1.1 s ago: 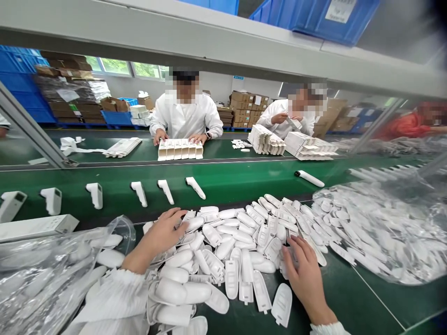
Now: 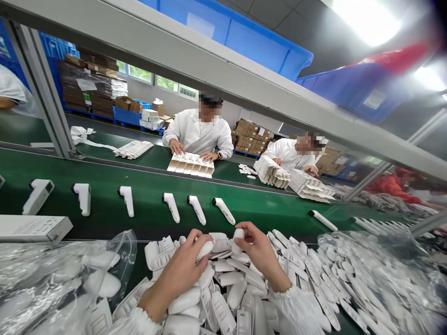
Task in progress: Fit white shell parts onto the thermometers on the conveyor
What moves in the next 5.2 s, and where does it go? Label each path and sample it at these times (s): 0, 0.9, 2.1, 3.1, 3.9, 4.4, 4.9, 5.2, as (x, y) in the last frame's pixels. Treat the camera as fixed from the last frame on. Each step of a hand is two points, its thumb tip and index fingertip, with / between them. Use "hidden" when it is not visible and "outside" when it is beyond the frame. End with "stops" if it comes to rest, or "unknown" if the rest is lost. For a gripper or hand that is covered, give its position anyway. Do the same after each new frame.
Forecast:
white plastic shell cover: (239, 235) (240, 212) (311, 213) stops
white plastic shell cover: (204, 249) (197, 230) (221, 240) (207, 219) (213, 225) (229, 243) (242, 216) (247, 209)
left hand: (208, 252)/(215, 243) (197, 230)/(194, 232) (227, 242)/(221, 248) (214, 222)/(210, 222) (218, 228)/(214, 233) (236, 248)/(226, 257) (247, 219)/(243, 228) (244, 239)/(241, 232)
right hand: (237, 237)/(236, 228) (244, 216)/(242, 210) (238, 217)/(236, 210) (238, 214)/(242, 215) (263, 224)/(256, 217) (258, 219)/(253, 209) (256, 214)/(251, 210) (248, 209)/(242, 203)

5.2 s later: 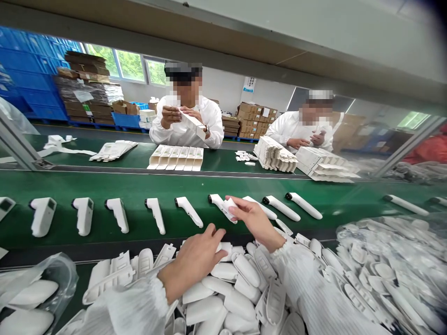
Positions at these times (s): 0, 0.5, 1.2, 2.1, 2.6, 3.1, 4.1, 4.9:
white plastic shell cover: (229, 209) (239, 210) (254, 210) (254, 210) (254, 210) hidden hidden hidden
white plastic shell cover: hidden hidden hidden (300, 218) (273, 212) (259, 206) hidden hidden
white plastic shell cover: (223, 251) (220, 251) (210, 253) (206, 232) (221, 231) (229, 224) (227, 228) (247, 213)
left hand: (227, 249)/(226, 238) (216, 257)/(216, 250) (218, 257)/(220, 234) (212, 235)/(209, 222) (226, 237)/(222, 223) (230, 229)/(223, 225) (231, 220)/(224, 223) (223, 262)/(246, 262)
right hand: (228, 210)/(224, 201) (238, 213)/(236, 205) (280, 214)/(271, 208) (305, 224)/(294, 216) (273, 211)/(267, 206) (260, 209)/(258, 203) (256, 215)/(256, 214) (251, 217)/(245, 209)

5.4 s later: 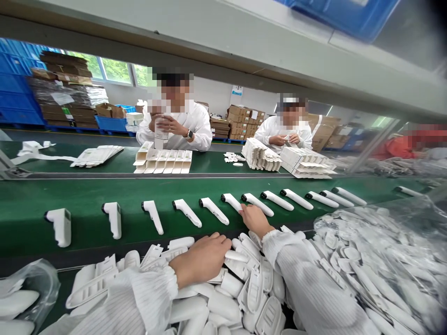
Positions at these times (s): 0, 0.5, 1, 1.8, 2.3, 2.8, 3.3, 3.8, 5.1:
white plastic shell cover: (240, 208) (254, 212) hidden hidden hidden hidden hidden hidden hidden
white plastic shell cover: hidden (229, 237) (246, 213) hidden hidden hidden hidden hidden hidden
white plastic shell cover: hidden (230, 246) (221, 236) (230, 215) (241, 209) (250, 210) stops
white plastic shell cover: hidden hidden hidden hidden hidden (221, 224) (236, 211) (245, 215) (245, 215)
white plastic shell cover: hidden hidden hidden hidden hidden hidden hidden (213, 234) (217, 222)
left hand: (219, 256)/(224, 259) (217, 239)/(218, 245) (213, 230)/(214, 236) (227, 225)/(229, 223) (207, 265)/(223, 267) (224, 209)/(218, 213) (195, 258)/(212, 257) (213, 222)/(206, 228) (177, 244)/(185, 233)
right hand: (241, 211)/(242, 211) (235, 224)/(228, 233) (246, 216)/(244, 212) (235, 212)/(230, 206) (241, 212)/(240, 206) (225, 223)/(220, 213) (238, 215)/(233, 205) (212, 235)/(208, 224) (187, 253)/(183, 244)

